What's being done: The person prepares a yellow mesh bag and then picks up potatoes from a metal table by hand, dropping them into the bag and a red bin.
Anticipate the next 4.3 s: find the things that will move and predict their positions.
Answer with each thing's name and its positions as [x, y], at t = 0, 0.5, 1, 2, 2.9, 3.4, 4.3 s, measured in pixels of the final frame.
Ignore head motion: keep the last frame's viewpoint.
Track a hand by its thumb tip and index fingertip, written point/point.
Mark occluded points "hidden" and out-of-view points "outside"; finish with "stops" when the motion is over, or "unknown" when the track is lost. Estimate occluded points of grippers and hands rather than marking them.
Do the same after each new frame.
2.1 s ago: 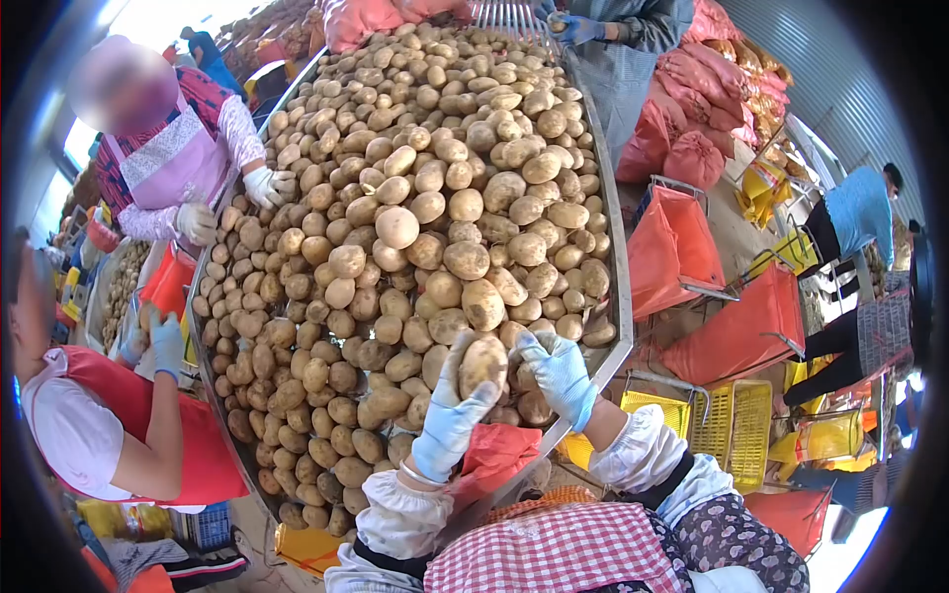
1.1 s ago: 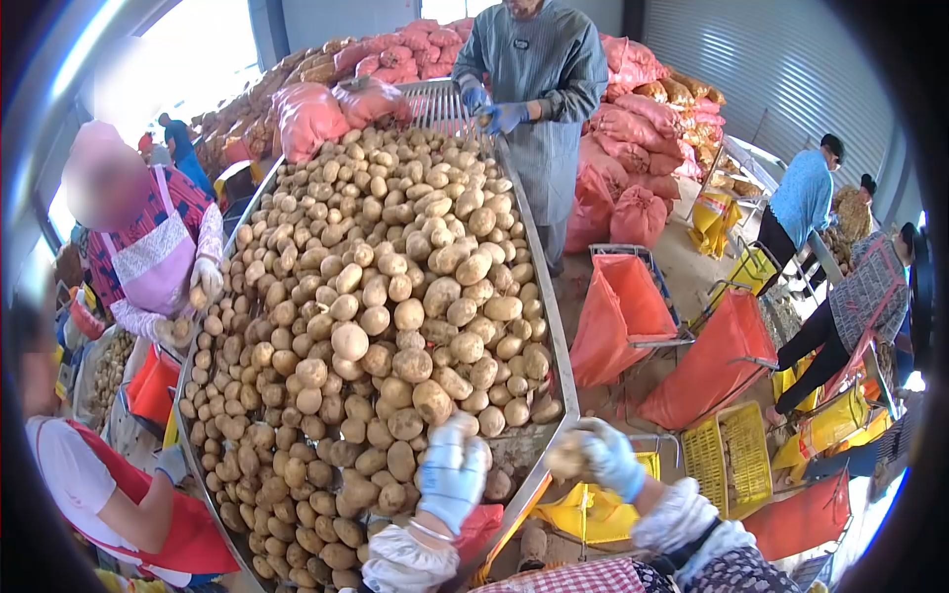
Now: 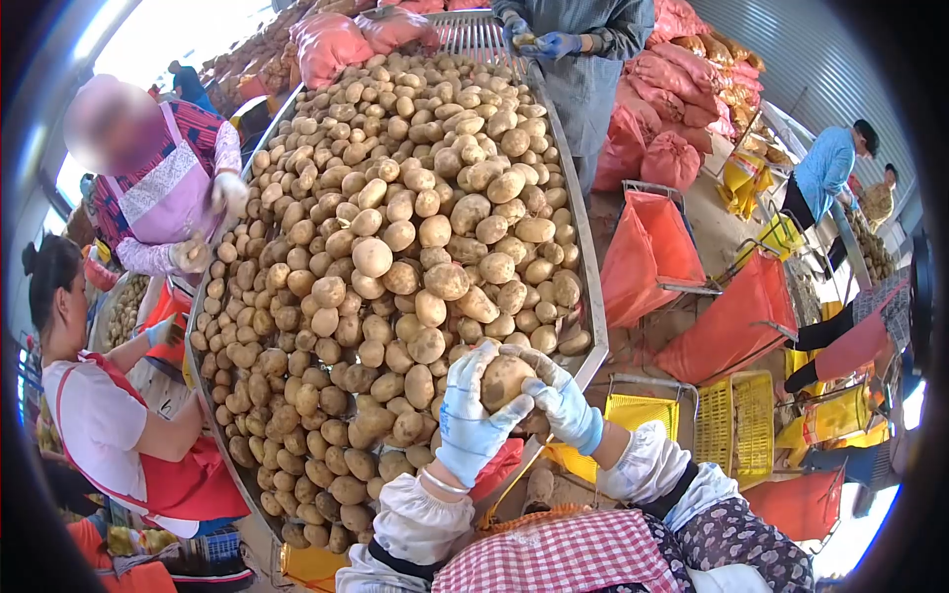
large tan potato: [504, 381] [537, 389] [659, 423] hidden hidden hidden hidden
large blotchy potato: [446, 280] [446, 280] [446, 280] [674, 284] hidden hidden hidden
left hand: [514, 390]/[487, 345] [477, 369]/[499, 385] [453, 330]/[430, 290] [429, 374]/[407, 341] [377, 452]/[341, 417] [358, 457]/[324, 429] [314, 498]/[267, 490]
right hand: [523, 384]/[505, 350] [573, 388]/[549, 363] [662, 400]/[645, 395] [700, 268]/[693, 268] [469, 399]/[471, 353] [470, 395]/[473, 353] [371, 471]/[359, 453]

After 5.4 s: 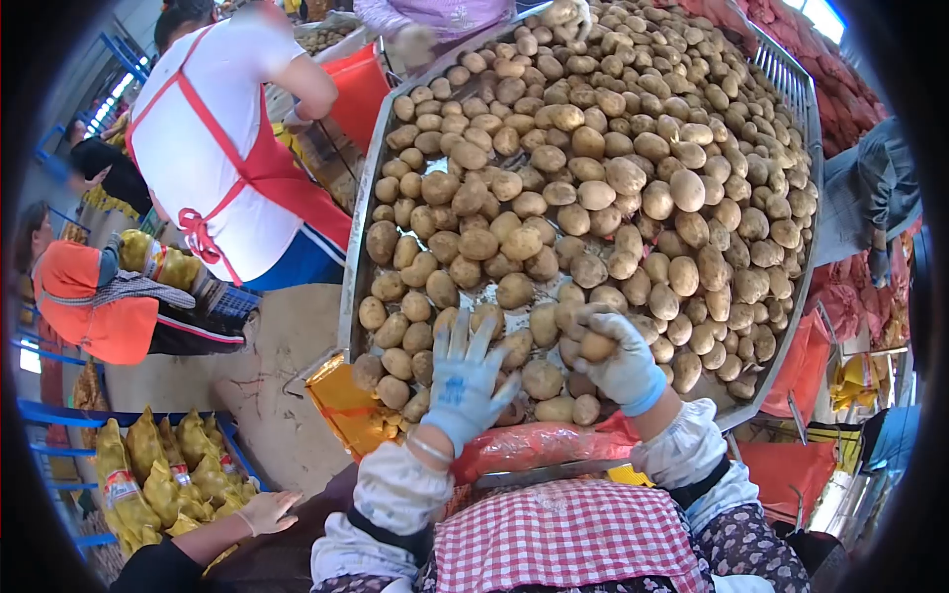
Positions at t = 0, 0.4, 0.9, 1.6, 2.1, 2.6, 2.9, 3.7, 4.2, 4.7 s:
handful of three potatoes: [596, 345] [572, 394] [579, 319] [601, 325] [535, 320] [597, 289] [610, 297] [639, 348] [768, 430] hidden
left hand: [519, 378]/[514, 341] [528, 381]/[510, 346] [476, 399]/[458, 356] [425, 340]/[405, 299] [472, 313]/[469, 280] [398, 238]/[390, 229] [403, 232]/[392, 227] [447, 303]/[441, 288] [527, 354]/[525, 344] [736, 371]/[736, 357]
right hand: [601, 320]/[581, 313] [566, 359]/[545, 354] [571, 333]/[584, 294] [603, 300]/[585, 288] [559, 277]/[515, 290] [641, 249]/[580, 258] [654, 260]/[593, 274] [626, 354]/[635, 324] [796, 428]/[781, 411] [827, 383]/[813, 366]

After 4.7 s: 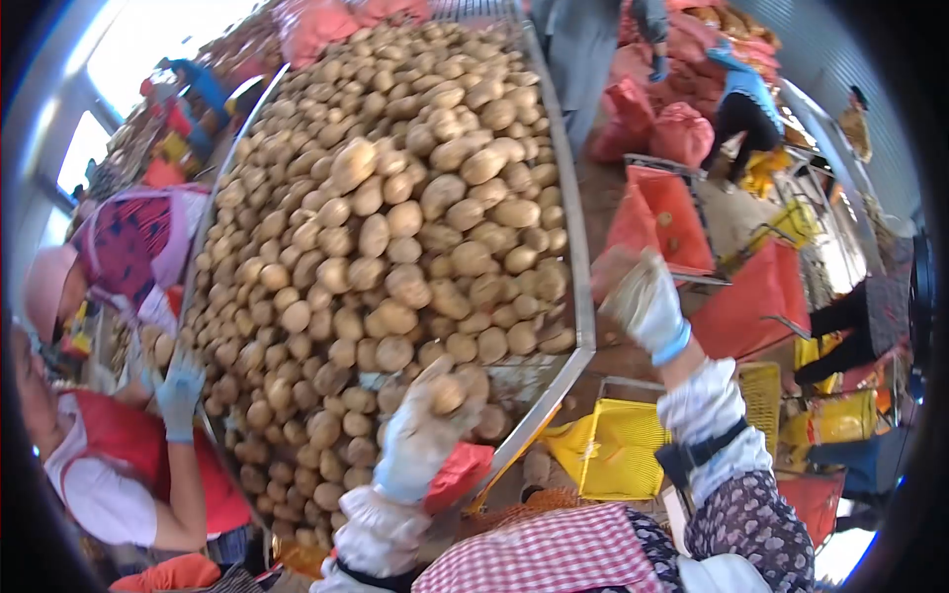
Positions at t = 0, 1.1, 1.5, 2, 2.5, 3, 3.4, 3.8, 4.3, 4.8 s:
small brown potato: [449, 394] [616, 294] hidden hidden hidden hidden hidden hidden hidden hidden
large handful of potatoes: hidden hidden hidden hidden hidden hidden hidden hidden [339, 449] [361, 465]
left hand: [430, 394]/[450, 365] [343, 473]/[310, 451] [338, 468]/[303, 443] [280, 510]/[249, 504] [305, 533]/[262, 516] [294, 514]/[270, 493] [275, 496]/[259, 473] [347, 520]/[338, 519] [309, 496]/[295, 473] [311, 496]/[298, 468]
right hand: [650, 249]/[614, 252] [629, 272]/[617, 281] [758, 161]/[740, 165] [362, 450]/[324, 421] [354, 500]/[318, 481] [337, 496]/[334, 488] [288, 480]/[288, 467] [356, 482]/[352, 474] [328, 439]/[324, 429] [361, 483]/[354, 449]

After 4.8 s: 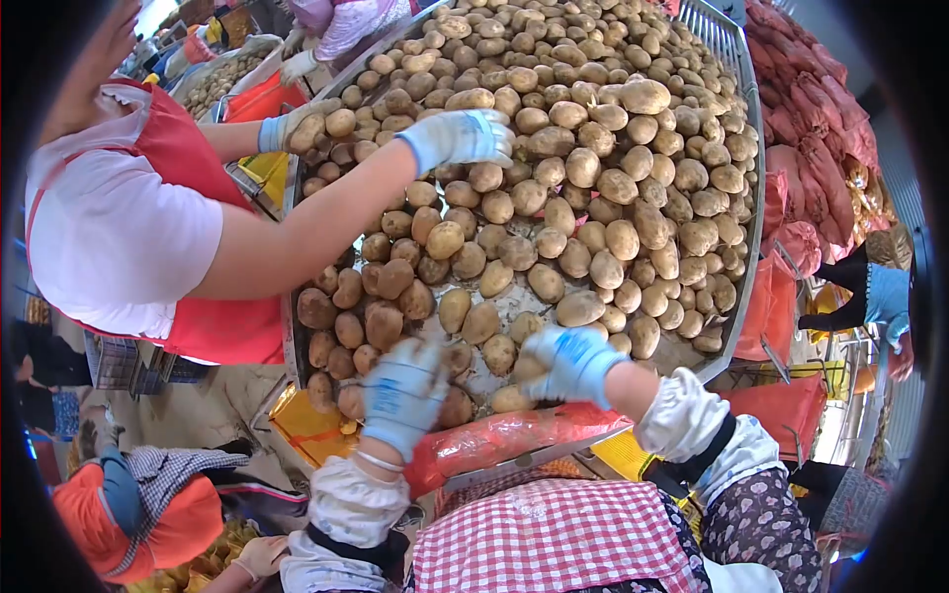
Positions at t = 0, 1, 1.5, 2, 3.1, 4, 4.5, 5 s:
large handful of potatoes: [531, 363] [526, 373] [595, 336] [652, 323] [635, 356] [675, 345] [760, 406] [820, 346]
left hand: [435, 373]/[444, 334] [499, 296]/[506, 271] [496, 311]/[509, 283] [516, 344]/[512, 305] [576, 331]/[563, 305] [636, 334]/[640, 317] [757, 381]/[761, 382] [829, 320]/[825, 328]
right hand: [525, 384]/[523, 342] [532, 398]/[528, 367] [598, 358]/[600, 316] [635, 332]/[646, 303] [638, 323]/[620, 329] [728, 311]/[680, 305] [788, 407]/[762, 386] [831, 352]/[818, 343]

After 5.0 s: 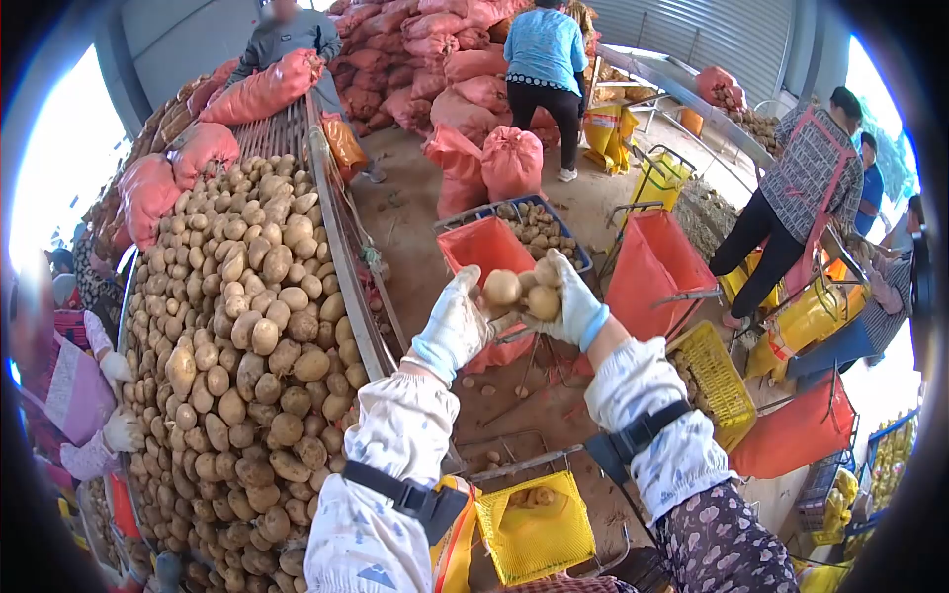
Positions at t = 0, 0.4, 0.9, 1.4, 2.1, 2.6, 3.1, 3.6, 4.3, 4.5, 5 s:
handful of small potatoes: hidden hidden hidden hidden hidden hidden hidden [252, 549] outside [240, 590] [336, 563]
left hand: [475, 274]/[496, 274] [308, 405]/[342, 389] outside/[262, 574] outside/[286, 581] outside outside/[268, 588] outside outside outside outside [313, 578]/[284, 541]
right hand: [555, 258]/[530, 275] [540, 335]/[534, 344] [332, 567]/[327, 548] [322, 583]/[308, 561] [318, 584]/[299, 562] [310, 579]/[295, 559] [310, 569]/[306, 542] [256, 570]/[250, 540] outside/[247, 586] [227, 575]/[233, 584] [341, 527]/[317, 539]

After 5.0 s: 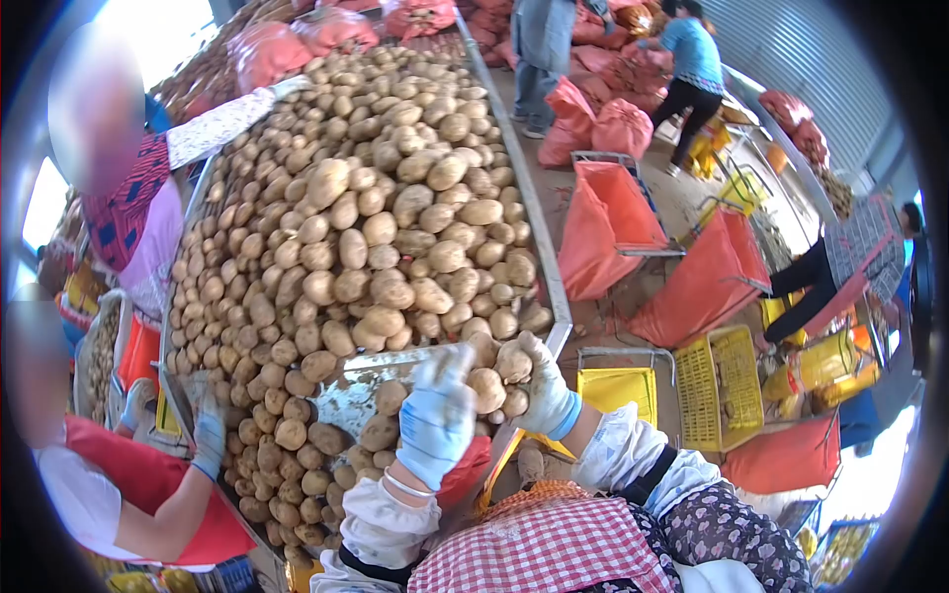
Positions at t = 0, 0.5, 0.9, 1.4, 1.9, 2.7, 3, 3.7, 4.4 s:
handful of round potatoes: [422, 427] [546, 356] [605, 326] hidden hidden hidden hidden hidden hidden
handful of small potatoes: [501, 378] [575, 382] [657, 379] [688, 388] [693, 197] hidden hidden hidden hidden
large oblong potato: hidden hidden hidden hidden hidden [394, 427] [394, 427] [396, 413] [407, 444]
left hand: [478, 389]/[456, 344] [550, 358]/[545, 329] [596, 296]/[608, 300] [642, 233]/[629, 232] [515, 372]/[509, 360] [316, 484]/[282, 468] [367, 507]/[317, 484] [360, 515]/[333, 489] [427, 463]/[362, 432]
right hand: [529, 333]/[489, 348] [591, 341]/[551, 355] [682, 351]/[640, 359] [714, 368]/[682, 368] [718, 208]/[702, 209] [402, 415]/[391, 399] [400, 434]/[394, 428] [385, 404]/[364, 406] [386, 442]/[366, 422]

